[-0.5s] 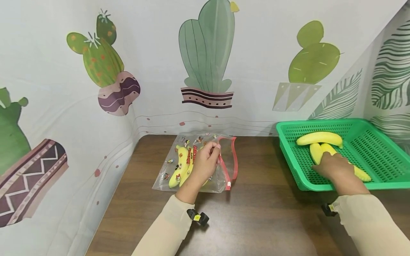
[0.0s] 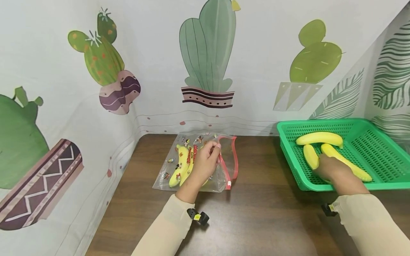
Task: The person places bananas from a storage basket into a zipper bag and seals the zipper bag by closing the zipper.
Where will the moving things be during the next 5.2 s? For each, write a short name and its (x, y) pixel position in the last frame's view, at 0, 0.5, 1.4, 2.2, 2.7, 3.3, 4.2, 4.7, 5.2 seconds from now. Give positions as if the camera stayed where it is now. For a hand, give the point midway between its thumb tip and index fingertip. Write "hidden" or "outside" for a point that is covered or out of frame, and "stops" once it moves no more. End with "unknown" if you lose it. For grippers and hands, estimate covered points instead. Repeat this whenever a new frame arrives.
yellow banana: hidden hidden (315, 156) (318, 150) (318, 143) (309, 138) (284, 144) (266, 150) (256, 156)

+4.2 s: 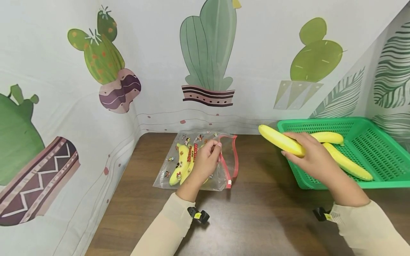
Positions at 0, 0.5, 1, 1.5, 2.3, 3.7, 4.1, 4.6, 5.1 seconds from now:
yellow banana: (284, 142) (267, 148) (256, 155) (246, 160) (236, 165) (232, 166) (231, 161) (230, 162) (225, 163)
right hand: (285, 144) (272, 151) (264, 156) (256, 160) (241, 164) (238, 167) (235, 167) (235, 171) (232, 171)

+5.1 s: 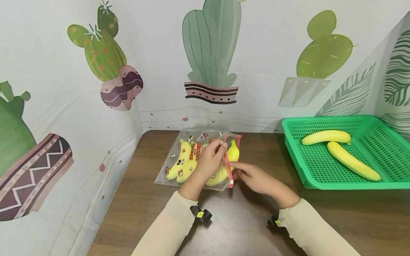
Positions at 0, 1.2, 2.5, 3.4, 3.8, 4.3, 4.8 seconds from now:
yellow banana: (228, 161) (216, 172) (194, 168) stops
right hand: (234, 170) (228, 162) (225, 170) (226, 171) (229, 165) (236, 158) (246, 150)

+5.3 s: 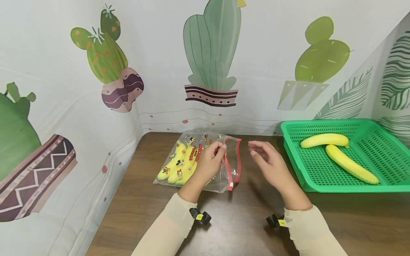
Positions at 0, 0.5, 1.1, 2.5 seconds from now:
right hand: (252, 148) (263, 141) (278, 137) (310, 143)

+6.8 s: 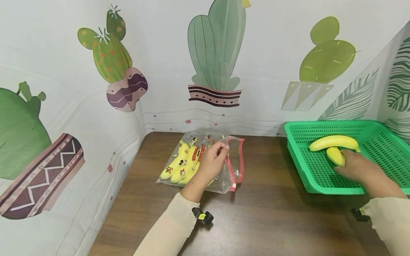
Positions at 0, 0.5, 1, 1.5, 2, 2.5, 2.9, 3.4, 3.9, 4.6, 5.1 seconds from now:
yellow banana: hidden (344, 160) (342, 158) (339, 157) (338, 156) (336, 155) (335, 152) (336, 148) stops

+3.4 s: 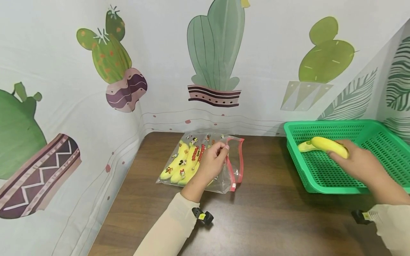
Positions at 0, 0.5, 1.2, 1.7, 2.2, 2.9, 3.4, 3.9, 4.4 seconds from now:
yellow banana: (336, 147) (336, 146) (335, 147) (333, 146) (327, 147) (321, 148) (315, 150) (308, 152) (299, 155)
right hand: (336, 147) (336, 147) (336, 145) (334, 142) (330, 143) (324, 143) (317, 144) (308, 146) (298, 148)

